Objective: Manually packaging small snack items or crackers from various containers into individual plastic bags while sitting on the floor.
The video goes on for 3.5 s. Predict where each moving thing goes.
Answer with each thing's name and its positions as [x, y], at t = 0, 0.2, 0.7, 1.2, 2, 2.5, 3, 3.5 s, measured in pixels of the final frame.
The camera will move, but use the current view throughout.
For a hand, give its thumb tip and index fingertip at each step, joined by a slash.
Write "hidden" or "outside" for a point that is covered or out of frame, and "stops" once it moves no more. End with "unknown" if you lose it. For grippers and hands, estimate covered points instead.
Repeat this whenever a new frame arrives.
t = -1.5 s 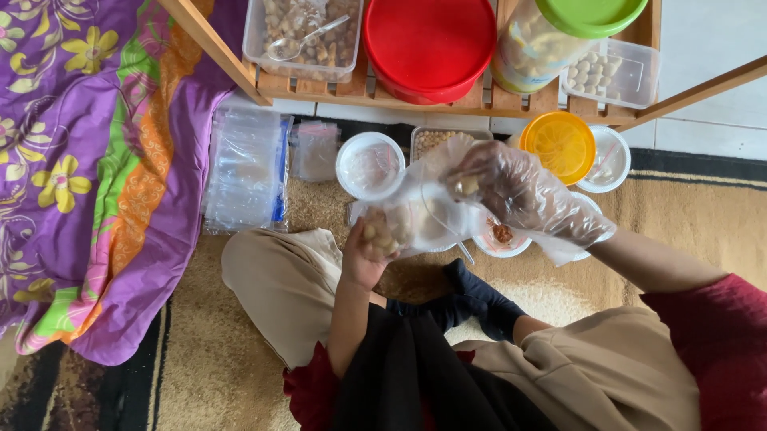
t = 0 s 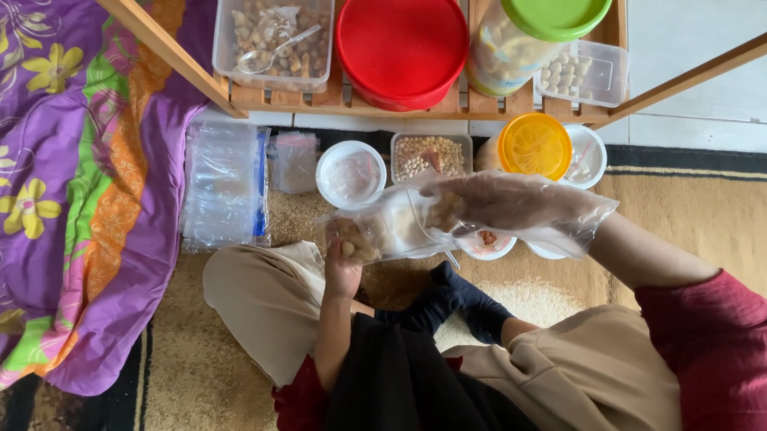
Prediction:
clear plastic bag with snacks: [381, 229] [382, 230] [395, 228] [401, 248] [419, 244] [417, 247] [403, 239] [380, 236]
handful of brown snack pieces: [443, 211] [431, 224] [450, 226] [439, 256] [440, 255] [433, 252] hidden hidden
left hand: [336, 234]/[338, 218] [335, 234]/[346, 228] [349, 240]/[349, 217] [363, 241]/[367, 221] [385, 248]/[385, 222] [383, 250]/[385, 222] [362, 244]/[372, 230] [356, 257]/[347, 218]
right hand: [455, 213]/[421, 212] [451, 228]/[409, 235] [455, 219]/[431, 210] [452, 259]/[413, 243] [470, 236]/[451, 234] [464, 244]/[452, 241] [490, 206]/[451, 219] [455, 220]/[414, 222]

